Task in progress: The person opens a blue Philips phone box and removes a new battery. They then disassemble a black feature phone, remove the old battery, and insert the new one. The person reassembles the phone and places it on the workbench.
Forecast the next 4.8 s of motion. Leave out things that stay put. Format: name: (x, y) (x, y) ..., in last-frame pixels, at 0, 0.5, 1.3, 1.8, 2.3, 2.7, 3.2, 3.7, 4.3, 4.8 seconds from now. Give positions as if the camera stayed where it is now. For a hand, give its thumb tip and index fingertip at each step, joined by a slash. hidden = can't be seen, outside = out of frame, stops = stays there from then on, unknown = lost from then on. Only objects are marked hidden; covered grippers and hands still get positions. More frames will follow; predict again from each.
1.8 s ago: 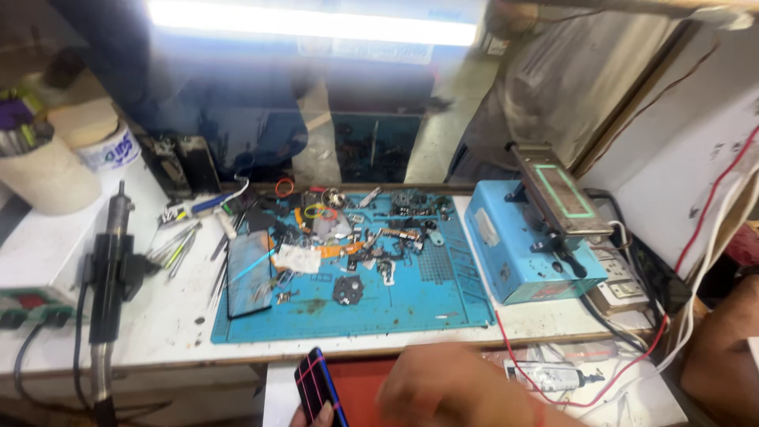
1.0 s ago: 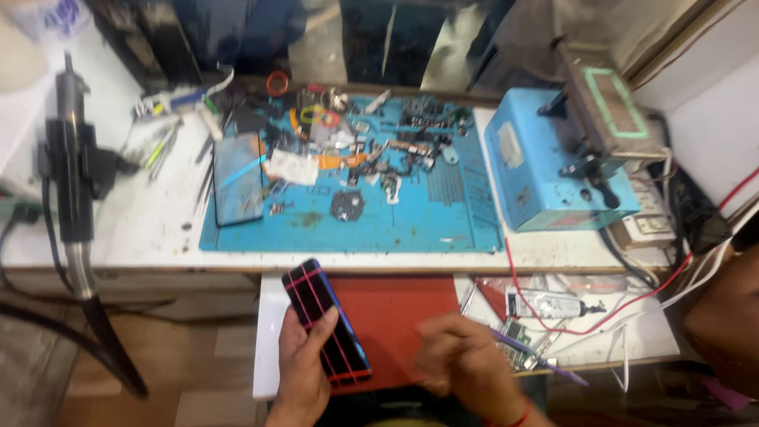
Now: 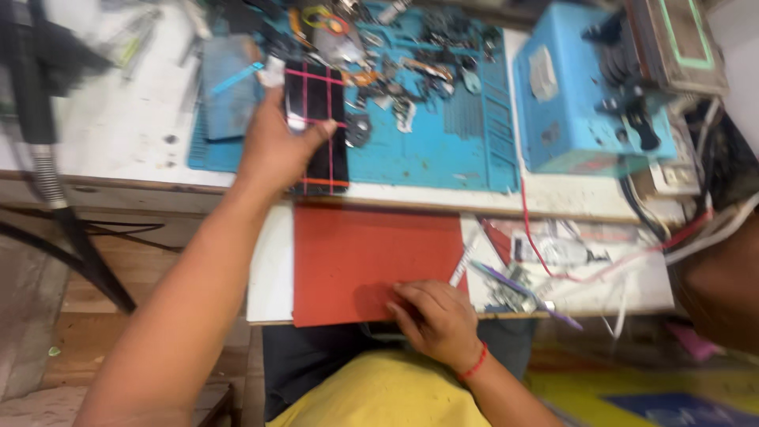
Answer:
smartphone wrapped in pink rubber bands: (315, 128) (337, 139) (344, 126) stops
blue Philips phone box: hidden hidden hidden outside (422, 241) (428, 221) (494, 148) (491, 157) (471, 153) (501, 145)
left hand: (331, 128)/(306, 93) (342, 141)/(313, 106) (341, 198)/(316, 168) (351, 299)/(340, 278) (450, 295)/(396, 192) (474, 252)/(483, 196) (500, 183)/(525, 169) (470, 211)/(529, 144) (493, 190)/(530, 144) (502, 184)/(557, 130)
right hand: (393, 306)/(401, 290) (400, 312)/(407, 303) (398, 338)/(396, 327) outside (403, 295)/(439, 234) (480, 283)/(481, 258) (522, 208)/(526, 185) (521, 213)/(508, 214) (512, 218)/(499, 196) (544, 196)/(532, 168)

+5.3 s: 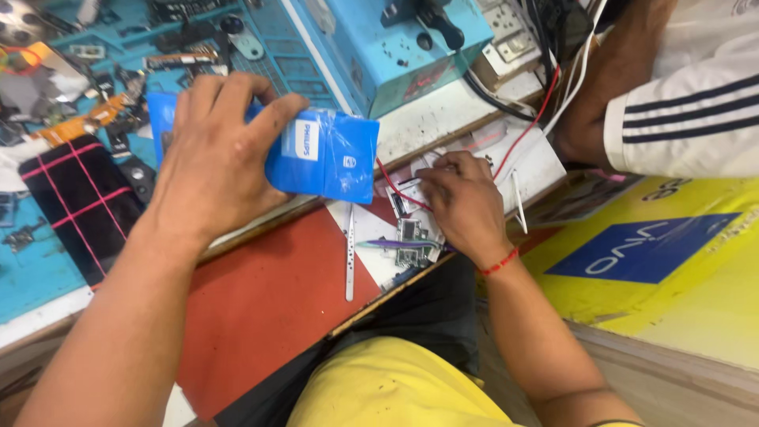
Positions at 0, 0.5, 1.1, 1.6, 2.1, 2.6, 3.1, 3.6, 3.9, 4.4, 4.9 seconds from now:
blue Philips phone box: (267, 145) (263, 152) (260, 151) (255, 152) (255, 152) (267, 168) (265, 151) (291, 156) (286, 144) (230, 171) (235, 171)
glue tube with black cap: (407, 198) (420, 194) (443, 229) stops
left hand: (296, 180)/(301, 109) (301, 184)/(299, 114) (291, 186)/(295, 118) (288, 188)/(290, 117) (299, 191)/(297, 120) (298, 193)/(303, 134) (285, 193)/(301, 118) (296, 200)/(318, 125) (285, 194)/(303, 107) (255, 209)/(216, 106) (272, 215)/(208, 137)
right hand: (421, 190)/(419, 173) (438, 186)/(416, 171) (453, 173)/(445, 160) (515, 144)/(517, 140) (394, 199)/(378, 186) (343, 198)/(330, 180) (347, 151)/(330, 140) (367, 157)/(340, 156) (369, 157)/(354, 144) (320, 192)/(338, 141) (270, 228)/(281, 182)

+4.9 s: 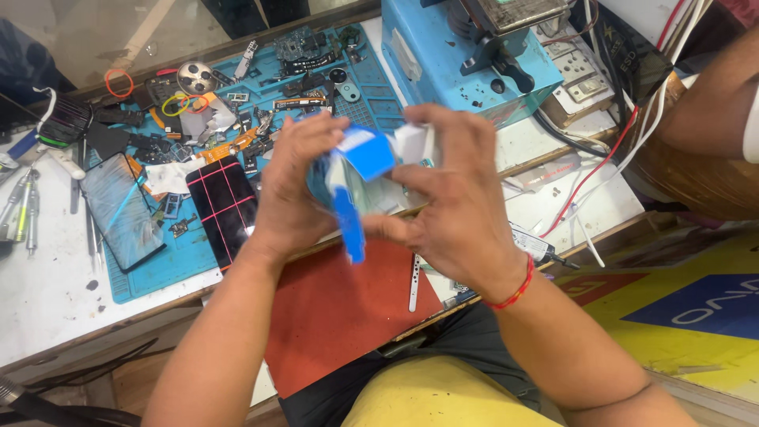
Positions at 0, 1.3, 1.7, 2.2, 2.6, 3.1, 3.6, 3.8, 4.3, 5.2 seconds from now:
blue Philips phone box: (353, 168) (315, 176) (330, 170) (336, 170) (338, 168) (319, 169) (363, 78) (365, 83) (353, 127) (353, 127)
black feature phone: hidden hidden hidden hidden hidden (501, 172) (439, 230) (441, 238) (442, 242) (416, 254)
translucent white Philips sleeve: hidden hidden hidden hidden hidden (497, 175) (435, 234) (437, 241) (445, 239) (273, 124)
folded pale green paper: hidden (429, 162) (379, 162) stops
left hand: (372, 211)/(339, 141) (342, 174)/(289, 138) (356, 179)/(299, 142) (371, 187)/(319, 158) (362, 180)/(323, 156) (357, 173)/(299, 144) (381, 133)/(347, 23) (382, 136)/(363, 27) (412, 277)/(374, 231) (201, 124)/(213, 131)
right hand: (377, 216)/(390, 178) (440, 155)/(438, 151) (408, 219)/(395, 205) (392, 215)/(385, 193) (373, 206)/(384, 194) (574, 154)/(557, 136) (472, 174)/(446, 182) (472, 181)/(453, 181) (481, 211)/(466, 195) (437, 269)/(445, 235)

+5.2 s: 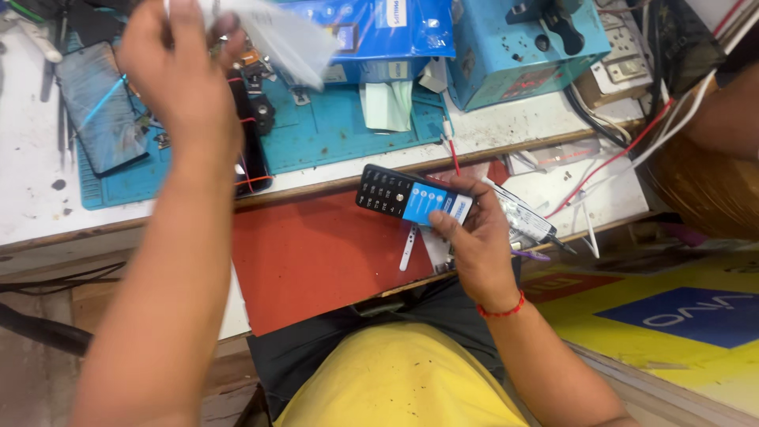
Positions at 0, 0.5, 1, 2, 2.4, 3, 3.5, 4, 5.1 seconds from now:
black feature phone: (413, 199) (366, 260) (299, 280) (230, 294) (250, 292) (251, 292) (272, 289) (281, 284) (269, 283)
translucent white Philips sleeve: (275, 36) (232, 45) stops
blue Philips screen sticker: (436, 206) (369, 242) (295, 263) (301, 248) (281, 259) stops
black phone back cover: hidden hidden hidden hidden (302, 267) (300, 268) (317, 266) (324, 264) (314, 260)
left hand: outside/(209, 6) (355, 244)/(392, 238) (307, 266)/(345, 252) (289, 266)/(293, 257) (304, 277)/(288, 231) (304, 284)/(303, 237) (325, 288)/(276, 227) (343, 290)/(275, 225) (317, 283)/(280, 227)
right hand: (433, 217)/(446, 184) (400, 240)/(401, 205) (357, 240)/(362, 238) (349, 259)/(348, 229) (341, 299)/(331, 278) (347, 313)/(329, 288) (357, 309)/(333, 281) (363, 303)/(331, 265) (354, 296)/(312, 269)

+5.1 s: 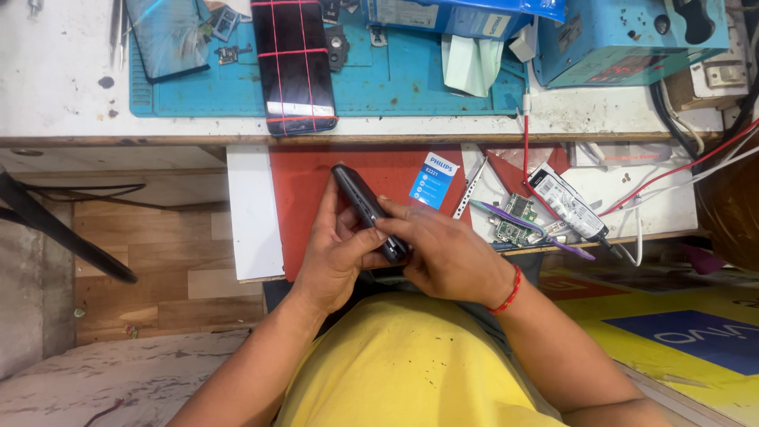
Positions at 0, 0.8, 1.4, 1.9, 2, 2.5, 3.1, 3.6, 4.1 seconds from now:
smartphone wrapped in pink rubber bands: (294, 64) (294, 64) (294, 64) (294, 64) (294, 64) (292, 52) (232, 75) (386, 238) (350, 233)
black feature phone: (370, 213) (420, 291) (312, 218) (317, 213) stops
black phone back cover: (372, 211) (451, 161) stops
white phone battery: hidden hidden (404, 239) (404, 225) (410, 208) (412, 209) (406, 219) stops
left hand: (377, 233)/(338, 172) (363, 252)/(360, 195) (299, 201)/(316, 185) (322, 199)/(302, 187) (316, 180)/(295, 155) (293, 118)/(307, 83) (132, 40)/outside (380, 251)/(390, 215) (358, 238)/(360, 208)
right hand: (410, 254)/(382, 216) (488, 202)/(441, 197) (394, 243)/(400, 222) (396, 247)/(392, 221) (403, 226)/(405, 210) (406, 225)/(412, 213) (312, 168)/(304, 73) (418, 281)/(406, 201) (421, 282)/(430, 278)

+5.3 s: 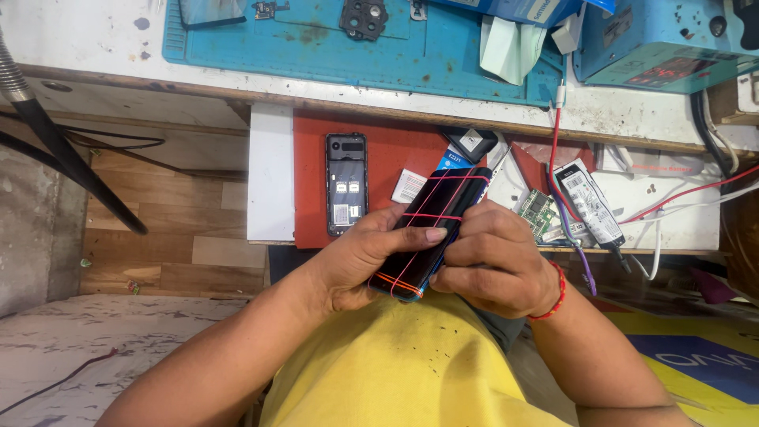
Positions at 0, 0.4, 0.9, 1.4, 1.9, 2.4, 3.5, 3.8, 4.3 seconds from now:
smartphone wrapped in pink rubber bands: (432, 232) (371, 175) (348, 264) (347, 273) (347, 231) (342, 156) (368, 10) (363, 11) (359, 12)
small SIM card tray: hidden hidden hidden hidden hidden (421, 207) (412, 91) (411, 90) (418, 88)
left hand: (431, 232)/(444, 218) (403, 214)/(398, 178) (438, 273)/(364, 219) (438, 276)/(364, 230) (431, 249)/(366, 204) (419, 195)/(390, 159) (410, 39)/(381, 1) (408, 39)/outside (402, 40)/(375, 5)
right hand: (434, 282)/(436, 274) (444, 288)/(464, 265) (466, 258)/(484, 254) (463, 250)/(482, 248) (444, 253)/(464, 244) (434, 213)/(430, 203) (428, 79)/(421, 90) (433, 77)/(425, 86) (442, 77)/(433, 86)

